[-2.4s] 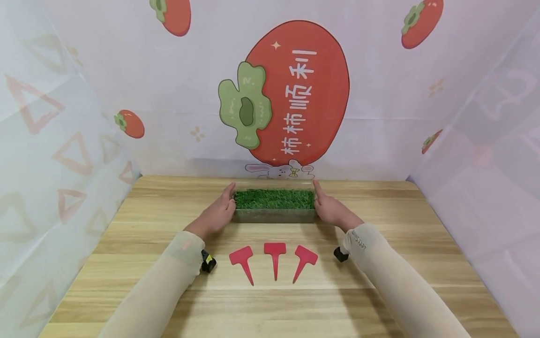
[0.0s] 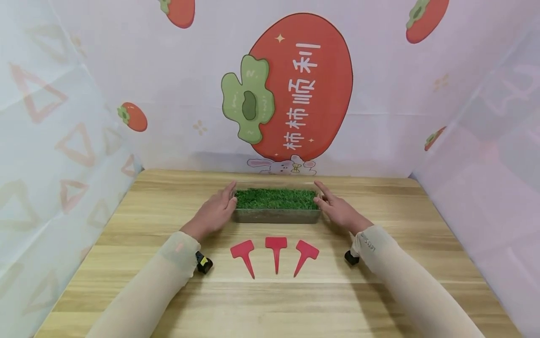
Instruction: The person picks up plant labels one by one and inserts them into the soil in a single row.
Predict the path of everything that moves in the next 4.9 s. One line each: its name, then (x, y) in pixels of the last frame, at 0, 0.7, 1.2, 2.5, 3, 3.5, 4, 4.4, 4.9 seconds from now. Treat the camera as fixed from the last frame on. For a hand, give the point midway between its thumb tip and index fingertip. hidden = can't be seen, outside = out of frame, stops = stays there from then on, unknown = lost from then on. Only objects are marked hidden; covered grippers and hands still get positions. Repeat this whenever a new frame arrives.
red T-shaped plant label: (244, 253) (244, 253) (244, 253) (245, 253) (246, 248) (244, 240) (243, 229) (243, 210) (246, 192)
left hand: (232, 189) (237, 211) (246, 239) (249, 256) (247, 250) (242, 234) (240, 226) (239, 207) (243, 191)

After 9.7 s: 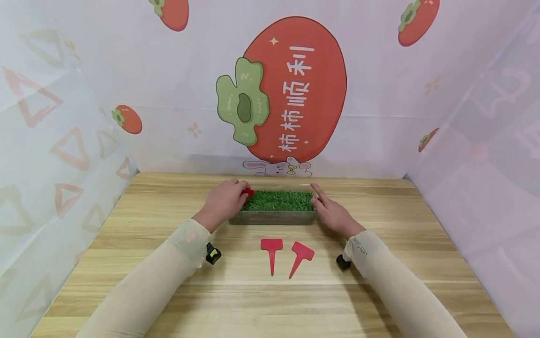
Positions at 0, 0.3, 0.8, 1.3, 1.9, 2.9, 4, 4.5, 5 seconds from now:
left hand: (244, 194) (244, 194) (246, 192) (251, 196) (277, 246) (278, 263) (277, 261) (277, 258) (276, 248)

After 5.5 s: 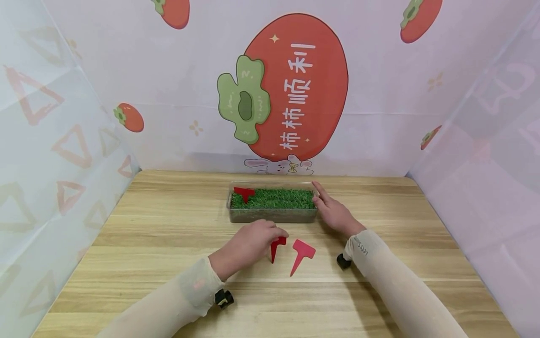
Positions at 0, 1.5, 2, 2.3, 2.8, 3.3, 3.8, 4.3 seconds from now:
red T-shaped plant label: (275, 245) (276, 189) (275, 189) (274, 190) stops
left hand: (275, 241) (275, 187) stops

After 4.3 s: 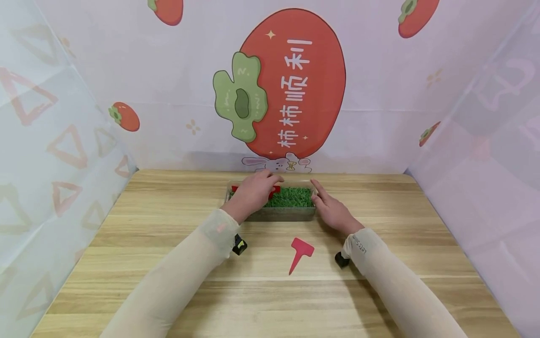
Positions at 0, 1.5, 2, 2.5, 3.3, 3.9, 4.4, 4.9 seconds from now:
left hand: (272, 189) (297, 226) (302, 255) (301, 270) (301, 268) (302, 265) (299, 262) (303, 248)

